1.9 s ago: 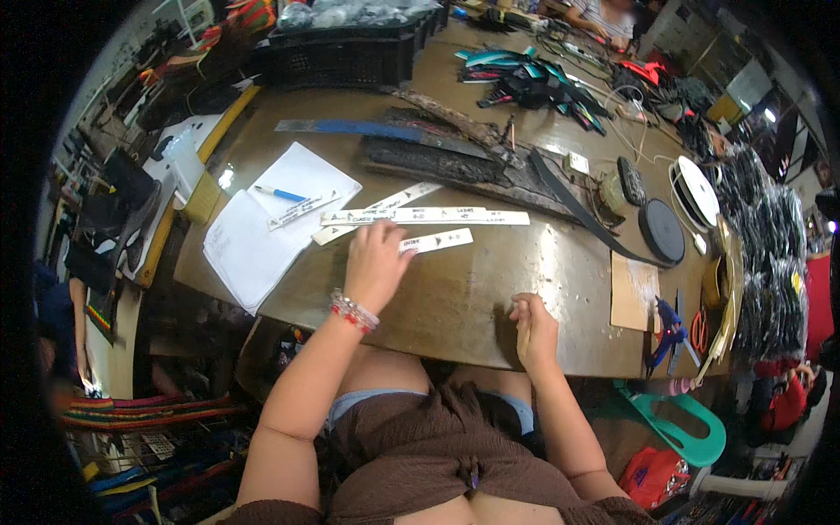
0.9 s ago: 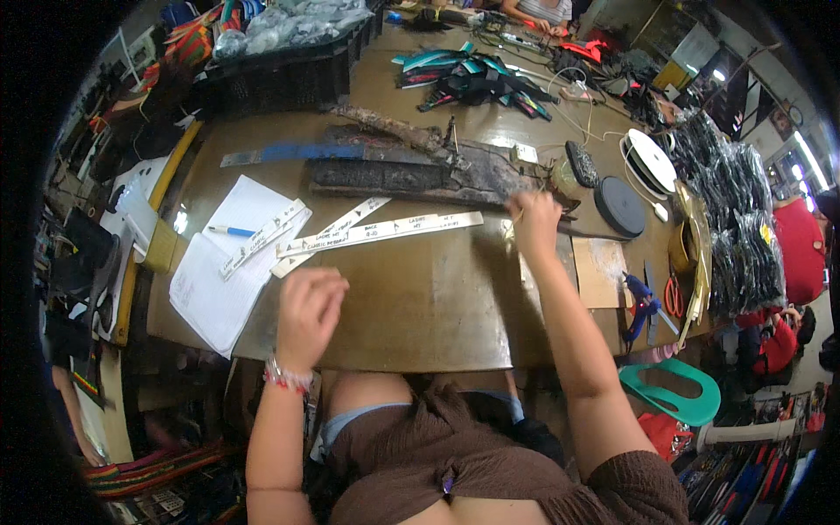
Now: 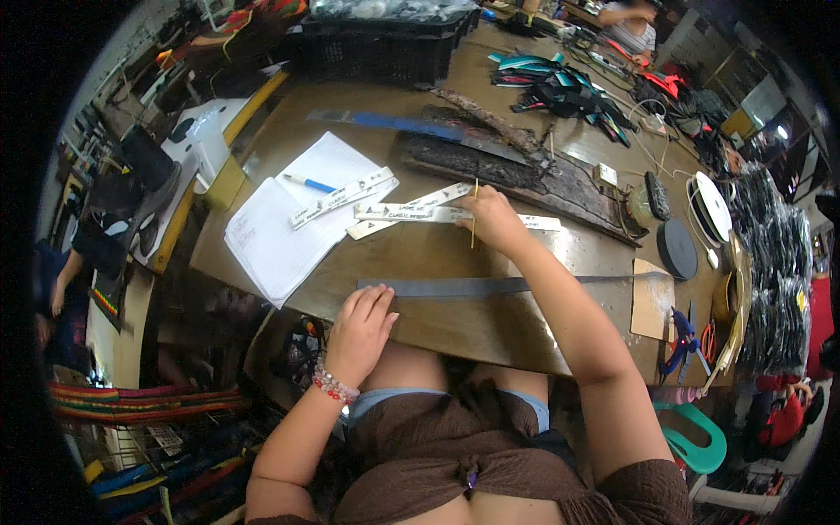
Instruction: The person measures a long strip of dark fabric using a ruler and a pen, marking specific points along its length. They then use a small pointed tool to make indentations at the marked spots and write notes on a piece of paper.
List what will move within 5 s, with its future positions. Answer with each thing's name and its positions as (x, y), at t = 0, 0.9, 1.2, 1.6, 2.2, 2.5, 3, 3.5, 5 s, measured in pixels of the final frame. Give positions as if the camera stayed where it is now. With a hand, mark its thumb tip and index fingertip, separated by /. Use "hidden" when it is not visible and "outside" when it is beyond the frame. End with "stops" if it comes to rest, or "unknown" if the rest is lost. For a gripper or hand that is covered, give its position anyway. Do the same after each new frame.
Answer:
thin yellow marking stick: (474, 214) (481, 282) (478, 283) (536, 287) (428, 262) (393, 244) hidden hidden (429, 260)
long dark gray fabric strap: (479, 286) (548, 280) stops
long white labeled template strip: (444, 214) (434, 279) (433, 280) (439, 278) (432, 278) stops
left hand: (393, 316)/(389, 292) (390, 319)/(378, 291) (389, 317)/(376, 288) (373, 314)/(388, 278) (378, 318)/(391, 280) (385, 319)/(391, 285) (387, 319)/(388, 290) (388, 320)/(388, 288) (387, 311)/(417, 279)
right hand: (460, 223)/(458, 204) (465, 290)/(458, 271) (464, 290)/(458, 271) (519, 290)/(520, 270) (415, 264)/(408, 252) (389, 267)/(387, 258) (383, 274)/(376, 266) (386, 280)/(374, 274) (435, 272)/(436, 268)

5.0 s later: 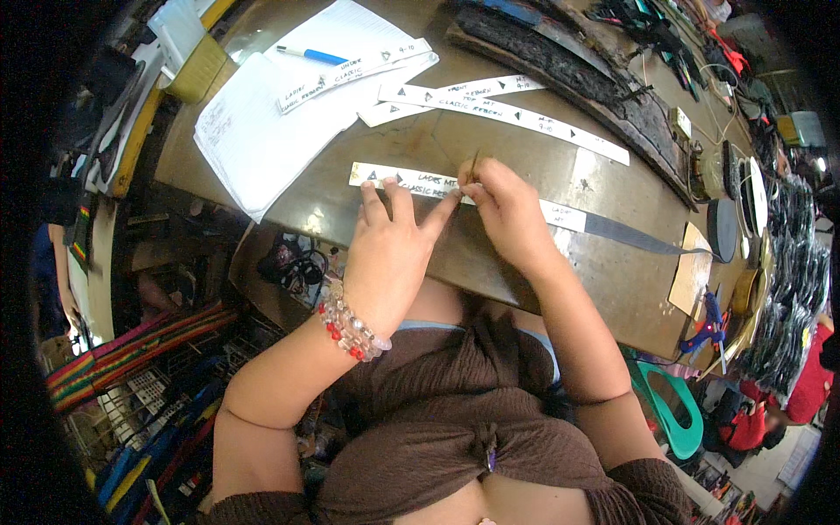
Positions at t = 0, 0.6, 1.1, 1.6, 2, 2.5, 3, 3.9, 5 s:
thin yellow marking stick: (472, 167) (565, 162) (552, 181) (535, 183) (628, 182) (594, 188) (588, 185) (692, 291) (589, 229)
long dark gray fabric strap: (608, 228) (608, 228) (608, 228) (608, 228) (608, 228) (608, 228) (608, 228) (608, 228) (469, 173)
long white labeled template strip: (462, 190) (462, 190) (462, 190) (462, 190) (462, 190) (462, 190) (462, 190) (551, 275) (566, 234)
left hand: (404, 229)/(449, 189) (491, 237)/(502, 209) (489, 234)/(510, 201) (483, 231)/(502, 202) (503, 225)/(553, 203) (507, 219)/(561, 207) (507, 218)/(561, 206) (580, 283)/(577, 271) (257, 151)/(247, 149)
right hand: (476, 183)/(478, 179) (536, 183)/(538, 180) (536, 201)/(541, 196) (527, 204)/(525, 192) (603, 190)/(604, 187) (582, 208)/(584, 205) (577, 207)/(577, 198) (702, 291)/(696, 273) (561, 246)/(561, 215)

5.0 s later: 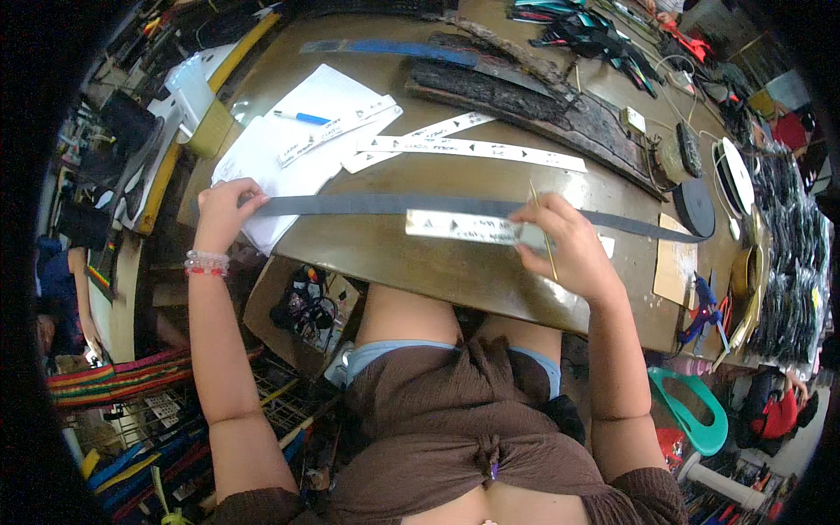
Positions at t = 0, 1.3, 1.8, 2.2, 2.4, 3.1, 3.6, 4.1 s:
thin yellow marking stick: (543, 231) hidden (506, 204) (424, 185) (395, 179) (436, 179) (465, 179) (451, 180)
long dark gray fabric strap: (440, 203) (335, 201) stops
long white labeled template strip: (509, 232) (449, 205) (443, 198) stops
left hand: (265, 198)/(257, 198) (383, 248)/(393, 209) (389, 248)/(394, 211) (395, 252)/(393, 214) (395, 252)/(392, 215) (391, 252)/(392, 217) (403, 239)/(432, 203) (402, 239)/(430, 205)
right hand: (521, 251)/(516, 223) (523, 224)/(518, 203) (479, 192)/(468, 171) (400, 195)/(399, 186) (401, 202)/(396, 191) (402, 193)/(397, 184) (456, 195)/(459, 191) (451, 198)/(451, 192)

